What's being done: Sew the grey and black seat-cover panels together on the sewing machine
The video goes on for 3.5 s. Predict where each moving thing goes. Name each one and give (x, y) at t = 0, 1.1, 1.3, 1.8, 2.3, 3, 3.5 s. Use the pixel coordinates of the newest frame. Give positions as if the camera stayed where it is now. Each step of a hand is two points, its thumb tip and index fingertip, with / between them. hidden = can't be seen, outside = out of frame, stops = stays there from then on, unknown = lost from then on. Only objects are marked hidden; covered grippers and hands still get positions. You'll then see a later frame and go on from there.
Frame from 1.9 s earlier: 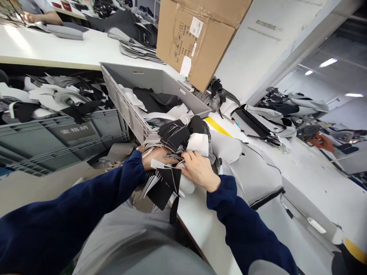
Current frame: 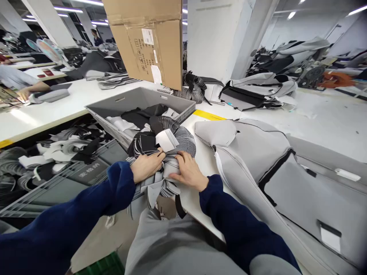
bundle of grey and black fabric pieces: (162, 157) (155, 167) (148, 169) (153, 166) (141, 165) (157, 168) (148, 167)
left hand: (161, 161)/(160, 159) (149, 166)/(150, 168) (142, 168)/(148, 169) (145, 168)/(149, 167) (136, 172)/(139, 169) (152, 170)/(156, 168) (150, 168)/(147, 168)
right hand: (169, 176)/(174, 158) (173, 178)/(185, 162) (165, 176)/(179, 159) (168, 170)/(183, 156) (149, 172)/(169, 154) (171, 174)/(190, 161) (156, 152)/(153, 148)

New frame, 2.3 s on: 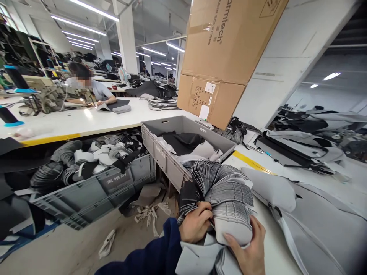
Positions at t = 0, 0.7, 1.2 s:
bundle of grey and black fabric pieces: (213, 215) (228, 225) (223, 222)
left hand: (205, 221)/(213, 221) (224, 225)/(229, 225) (220, 221)/(217, 220)
right hand: (228, 230)/(248, 214) (251, 242)/(266, 229) (239, 209)/(231, 200)

